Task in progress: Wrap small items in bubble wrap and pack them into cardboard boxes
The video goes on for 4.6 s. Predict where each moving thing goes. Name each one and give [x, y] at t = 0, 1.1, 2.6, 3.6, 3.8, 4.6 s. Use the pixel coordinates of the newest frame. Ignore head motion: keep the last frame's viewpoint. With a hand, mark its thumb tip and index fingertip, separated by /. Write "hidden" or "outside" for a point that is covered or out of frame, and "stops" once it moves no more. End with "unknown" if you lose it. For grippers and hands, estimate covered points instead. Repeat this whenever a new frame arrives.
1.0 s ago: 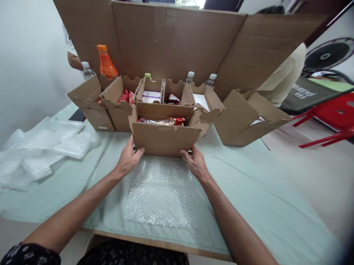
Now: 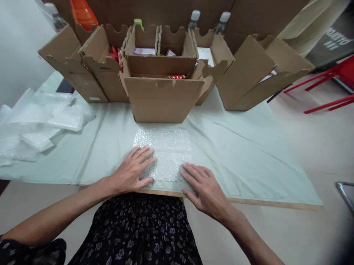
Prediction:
left hand: [151, 177]/[156, 159] [139, 150]/[138, 139] [155, 165]/[159, 153] [148, 160]/[148, 145] [148, 161]/[151, 150] [150, 168]/[156, 166]
right hand: [185, 185]/[179, 172] [189, 143]/[192, 135] [182, 165]/[184, 152] [168, 157]/[167, 144] [169, 156]/[167, 144] [169, 166]/[164, 165]

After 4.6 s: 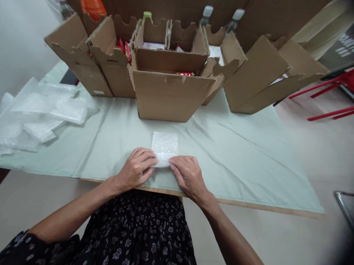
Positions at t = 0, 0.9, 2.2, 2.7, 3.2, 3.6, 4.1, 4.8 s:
bubble wrap sheet: [164, 149] [167, 153] [255, 106] [198, 80] [197, 99] [196, 111] [194, 128] [194, 128]
cardboard box with snack bag: [168, 88] [168, 88] [174, 88] [171, 90] [170, 84] [174, 94] [173, 120] [153, 114]
left hand: [153, 165]/[159, 164] [156, 158]/[153, 146] [158, 91]/[166, 92] [156, 101]/[166, 101] [151, 95]/[161, 79] [148, 100]/[137, 80] [145, 131]/[141, 121] [125, 128]/[121, 115]
right hand: [173, 165]/[167, 163] [171, 156]/[169, 151] [264, 105]/[266, 98] [204, 73]/[201, 79] unknown

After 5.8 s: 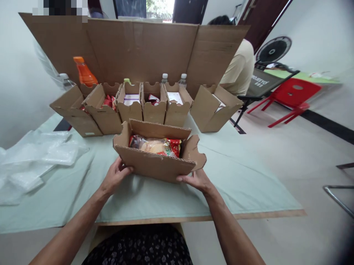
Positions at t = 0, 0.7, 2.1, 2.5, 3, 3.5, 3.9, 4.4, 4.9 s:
cardboard box with snack bag: [157, 155] [223, 144] [199, 115] [196, 110] [198, 111] [196, 111] [190, 108] stops
cardboard box with white carton: [176, 105] [176, 105] [176, 105] [176, 105] [176, 105] [176, 105] [174, 105] [178, 120] [220, 177]
left hand: [133, 168]/[132, 159] [165, 167]/[168, 155] [168, 170]/[172, 165] [167, 170]/[173, 165] [167, 170]/[172, 165] [167, 170]/[172, 165] [167, 170]/[172, 165] [157, 154]/[155, 145] [174, 179]/[175, 157]
right hand: [175, 178]/[179, 150] [226, 161]/[254, 154] [188, 136]/[201, 124] [190, 133]/[198, 124] [205, 119]/[206, 109] [205, 116]/[207, 110] [181, 115]/[181, 103] [188, 128]/[187, 129] [255, 214]/[257, 190]

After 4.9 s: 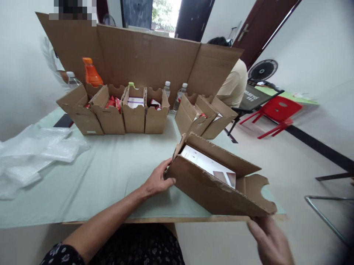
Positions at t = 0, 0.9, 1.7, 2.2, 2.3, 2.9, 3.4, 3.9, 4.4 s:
cardboard box with white carton: [216, 179] [150, 131] [148, 128] stops
bubble wrap sheet: [64, 150] [64, 150] [64, 150] [68, 146] [72, 149] [118, 164] [144, 173] [149, 171] [149, 169]
left hand: [173, 180]/[175, 159] [131, 145]/[127, 134] [98, 156]/[97, 147] [64, 157]/[69, 155] [57, 156]/[63, 155] [99, 148]/[97, 148] [113, 174]/[106, 166] [135, 177]/[140, 172] [136, 177]/[140, 173]
right hand: [245, 213]/[247, 193] [164, 149]/[167, 142] [167, 150]/[167, 147] [166, 150]/[167, 147] [168, 150]/[168, 147] [128, 187]/[128, 164] [164, 169]/[163, 168] [164, 165]/[162, 162] [162, 163]/[162, 166]

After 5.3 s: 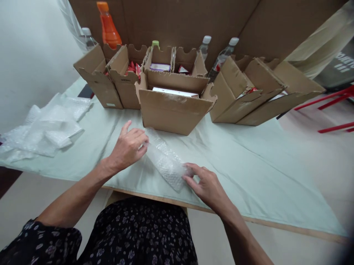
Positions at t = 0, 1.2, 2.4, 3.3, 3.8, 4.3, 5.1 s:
bubble wrap sheet: [165, 160] [155, 169] [153, 172] [158, 159] [159, 158] [160, 156] [152, 166]
left hand: [145, 145]/[148, 147] [155, 167]/[154, 151] [138, 201]/[147, 176] [128, 154]/[127, 158] [130, 152]/[129, 155] [130, 152]/[128, 149] [125, 142]/[129, 140]
right hand: [186, 173]/[182, 165] [163, 164]/[165, 149] [177, 203]/[174, 181] [189, 158]/[188, 162] [187, 160]/[188, 160] [187, 156]/[189, 152] [172, 174]/[171, 160]

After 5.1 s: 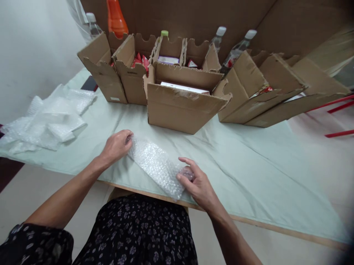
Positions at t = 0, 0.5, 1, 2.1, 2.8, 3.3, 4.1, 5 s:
bubble wrap sheet: [157, 165] [152, 162] [142, 148] [144, 149] [159, 159] [160, 156] [160, 157] [159, 174]
left hand: [129, 139]/[132, 137] [149, 170]/[153, 167] [143, 169]/[143, 152] [141, 166]/[143, 162] [152, 180]/[156, 178] [153, 164]/[155, 163] [152, 162]/[152, 159] [163, 171]/[157, 149]
right hand: [178, 174]/[176, 160] [170, 176]/[164, 169] [155, 153]/[153, 145] [159, 161]/[154, 161] [170, 174]/[164, 173] [168, 168]/[165, 161] [167, 168]/[164, 162] [160, 174]/[160, 161]

